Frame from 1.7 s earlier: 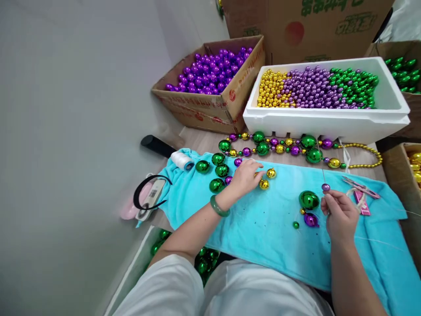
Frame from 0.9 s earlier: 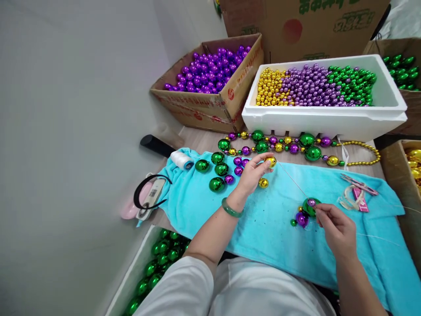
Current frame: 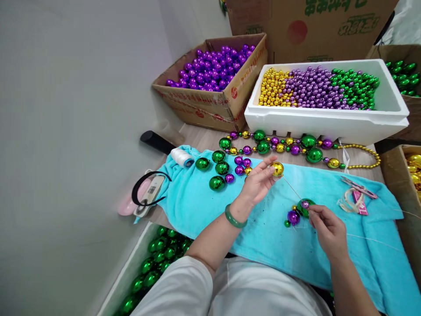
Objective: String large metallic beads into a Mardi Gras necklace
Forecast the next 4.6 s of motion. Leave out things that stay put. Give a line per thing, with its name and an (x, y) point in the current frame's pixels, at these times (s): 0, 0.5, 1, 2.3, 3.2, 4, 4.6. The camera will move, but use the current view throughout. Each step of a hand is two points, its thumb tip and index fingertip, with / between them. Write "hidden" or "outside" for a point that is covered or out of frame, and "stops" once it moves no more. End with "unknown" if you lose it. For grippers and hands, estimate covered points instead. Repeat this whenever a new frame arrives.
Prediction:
partly strung bead necklace: (301, 210) (301, 207) (300, 207) (311, 202) (299, 212) (298, 216) (297, 217)
long beading needle: (294, 191) (299, 193) (304, 196) (325, 173) (283, 180) (279, 181) (279, 182)
small lilac bead: (305, 205) (309, 204) (312, 205) (334, 194) (301, 202) stops
medium gold bead: (278, 170) (282, 175) (289, 187) (330, 185) (291, 191) stops
left hand: (276, 169)/(277, 159) (281, 180)/(284, 166) (290, 196)/(295, 176) (360, 96)/(367, 98) (260, 159)/(264, 153) (254, 160)/(257, 153) (255, 163)/(258, 154)
right hand: (309, 213)/(307, 211) (312, 211)/(310, 209) (314, 211)/(312, 209) (335, 198)/(334, 194) (305, 211)/(303, 209) stops

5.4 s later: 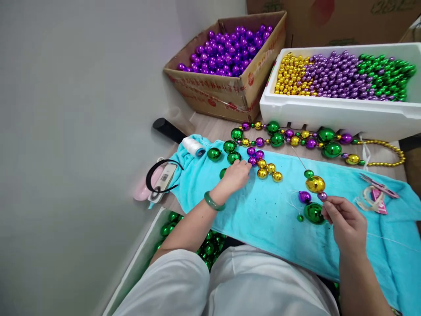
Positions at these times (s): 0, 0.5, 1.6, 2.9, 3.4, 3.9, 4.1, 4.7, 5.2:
partly strung bead necklace: (313, 212) (308, 215) (310, 215) (299, 214) (283, 212) (278, 214) (276, 220) (269, 214) (269, 211)
long beading needle: (309, 176) (292, 182) (295, 184) (295, 187) (267, 176) (267, 167) (261, 165) (301, 134) (308, 179)
small lilac bead: (322, 196) (311, 203) (312, 202) (308, 203) hidden hidden hidden hidden hidden
medium gold bead: (315, 184) (301, 192) (303, 193) (301, 194) (271, 199) (266, 212) (263, 219) hidden hidden
small green bead: (309, 174) (292, 183) (294, 183) (295, 187) hidden hidden hidden hidden hidden
medium purple bead: (254, 161) (263, 156) (277, 168) (282, 179) (267, 191) (265, 206) (261, 212) (262, 191) (267, 196)
left hand: (250, 174)/(251, 169) (259, 153)/(265, 148) (279, 174)/(271, 152) (285, 188)/(282, 164) (267, 173)/(272, 175) (269, 168)/(276, 164) (262, 166)/(270, 154) (272, 200)/(273, 183) (267, 202)/(275, 189)
right hand: (326, 203)/(323, 202) (316, 211)/(313, 211) (317, 211)/(314, 209) (310, 208)/(308, 206) (292, 198)/(291, 190) (271, 193)/(270, 192) (269, 194)/(270, 194) (294, 190)/(299, 186) (310, 211)/(305, 209)

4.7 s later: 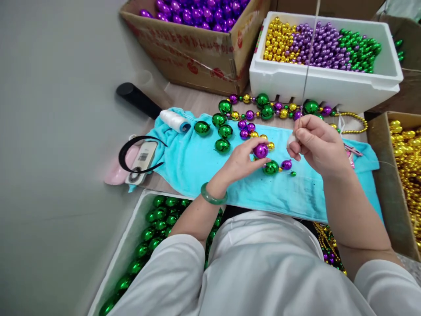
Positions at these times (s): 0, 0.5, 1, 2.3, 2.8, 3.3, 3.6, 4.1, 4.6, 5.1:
partly strung bead necklace: (270, 167) (264, 175) (261, 183) (274, 189) (287, 180) (272, 171) (270, 173) (299, 150) (307, 149) (305, 150)
long beading needle: (309, 70) (298, 142) (286, 155) (307, 124) (344, 71) (314, 164) (310, 176) (343, 138) (337, 134) (328, 129)
small lilac bead: hidden hidden hidden hidden hidden (260, 167) (259, 173) (288, 149) (296, 148) (294, 148)
medium gold bead: hidden hidden hidden hidden hidden (253, 164) (250, 169) (281, 147) (289, 149) (288, 149)
small green bead: hidden hidden hidden hidden hidden (246, 161) (257, 156) (276, 147) (282, 153) (280, 154)
medium purple bead: (261, 151) (261, 160) (261, 166) (275, 164) (279, 160) (241, 157) (243, 163) (269, 145) (275, 155) (273, 158)
left hand: (269, 160)/(270, 144) (262, 166)/(269, 154) (260, 167)/(269, 152) (298, 185)/(301, 183) (286, 161)/(288, 159) (251, 146)/(252, 150) (252, 155)/(252, 159) (272, 140)/(273, 141) (274, 159)/(275, 157) (265, 84)/(274, 82)
right hand: (300, 129)/(301, 132) (300, 169)/(295, 169) (288, 177)/(284, 175) (301, 154)/(295, 153) (330, 112)/(325, 114) unknown

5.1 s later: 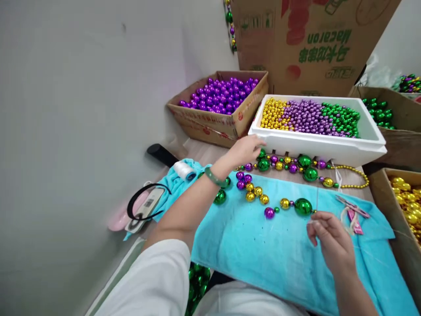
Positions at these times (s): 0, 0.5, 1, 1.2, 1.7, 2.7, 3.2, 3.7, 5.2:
long beading needle: (317, 195) (304, 192) (304, 192) (302, 188) (278, 200) (270, 221) (257, 224) (257, 223) (291, 209)
small gold bead: hidden hidden hidden (290, 139) (259, 173) (275, 229) (269, 237) (270, 237) hidden
large green bead: (219, 197) (219, 197) (219, 197) (219, 197) (219, 197) (220, 200) (226, 200) (227, 200) (288, 221)
right hand: (316, 221)/(313, 219) (310, 213)/(305, 212) (310, 212)/(306, 209) (312, 214)/(308, 210) (293, 228)/(290, 226) (278, 238)/(277, 237) (273, 245)/(272, 244) (274, 245)/(273, 245) (297, 227)/(297, 216)

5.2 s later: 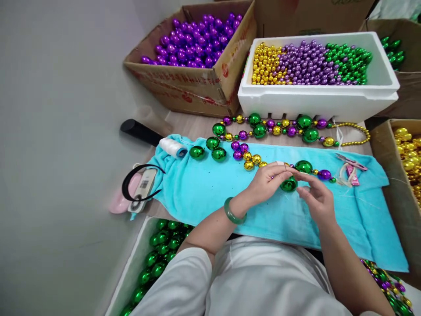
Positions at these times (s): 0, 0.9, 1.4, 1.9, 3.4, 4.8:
long beading needle: (291, 171) (301, 158) (300, 160) (276, 170) (269, 178) (276, 178)
large green bead: (288, 183) (306, 184) (306, 183) (292, 198) (287, 201) (286, 201)
small lilac bead: hidden hidden (290, 77) (254, 146) (282, 190) (286, 188)
medium gold bead: hidden hidden hidden hidden (240, 163) (255, 161)
left hand: (292, 172)/(301, 174) (286, 85)/(290, 85) (290, 78)/(293, 74) (252, 146)/(255, 142) (240, 163)/(241, 154) (248, 161)/(256, 153)
right hand: (297, 187)/(297, 177) (307, 175)/(304, 177) (310, 181)/(307, 177) (296, 193)/(292, 191) (288, 196)/(286, 196) (291, 195)/(289, 192)

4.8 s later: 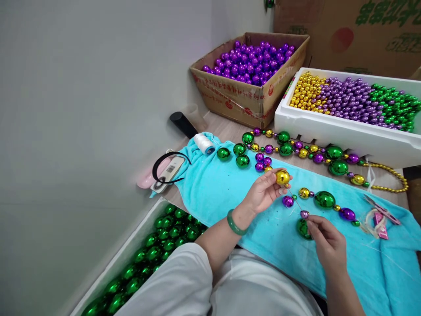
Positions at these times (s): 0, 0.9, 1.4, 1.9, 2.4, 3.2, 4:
long beading needle: (295, 200) (326, 183) (340, 190) (327, 187) (293, 192) (288, 193) (302, 186)
large green bead: (305, 228) (323, 218) (326, 214) (324, 222) (299, 223) (298, 223) (302, 221)
small lilac bead: (304, 214) (334, 206) (345, 209) (335, 214) (304, 216) (299, 215) (311, 210)
medium gold bead: (282, 178) (329, 195) (342, 198) (331, 201) (297, 201) (292, 202) (306, 196)
small green bead: hidden hidden hidden (338, 159) (279, 168) (274, 169) (301, 186)
left hand: (277, 176)/(284, 171) (378, 121)/(378, 121) (395, 115)/(397, 116) (339, 159)/(342, 154) (276, 165)/(282, 164) (273, 170)/(274, 160) (263, 167)/(261, 160)
right hand: (308, 223)/(306, 220) (337, 214)/(332, 212) (347, 216)/(343, 213) (335, 223)/(333, 219) (307, 225)/(304, 223) (302, 224)/(300, 223) (312, 220)/(311, 216)

